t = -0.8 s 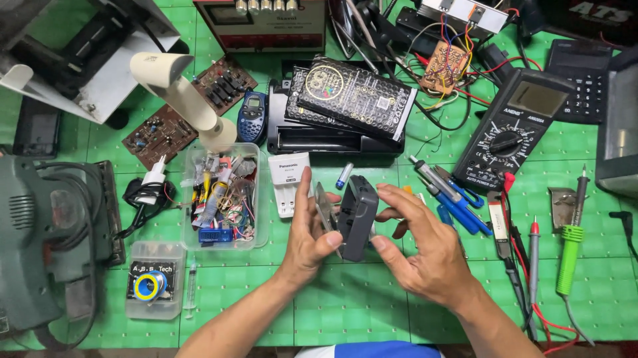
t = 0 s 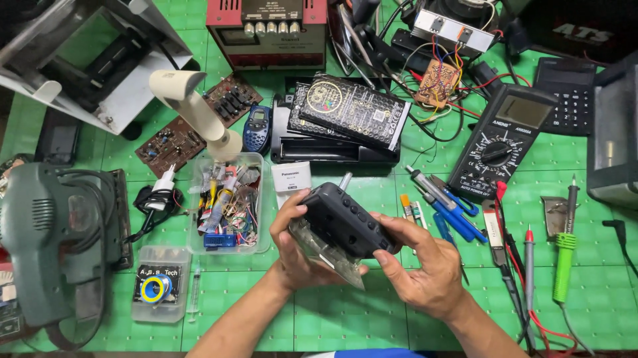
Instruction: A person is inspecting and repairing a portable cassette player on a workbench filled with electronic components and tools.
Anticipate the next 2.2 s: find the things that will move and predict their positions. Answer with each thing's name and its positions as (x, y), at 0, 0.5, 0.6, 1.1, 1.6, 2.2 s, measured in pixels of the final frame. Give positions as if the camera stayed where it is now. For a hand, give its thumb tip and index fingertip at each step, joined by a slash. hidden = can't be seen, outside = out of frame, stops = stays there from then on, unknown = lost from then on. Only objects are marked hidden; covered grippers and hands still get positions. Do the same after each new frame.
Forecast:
left hand: (359, 270)/(282, 238) (368, 278)/(300, 244) (368, 278)/(304, 243) (367, 274)/(299, 234) (366, 274)/(297, 237) (360, 261)/(299, 217)
right hand: (378, 253)/(387, 219) (367, 245)/(375, 204) (366, 241)/(367, 205) (364, 231)/(370, 199) (362, 236)/(387, 194) (360, 238)/(379, 206)

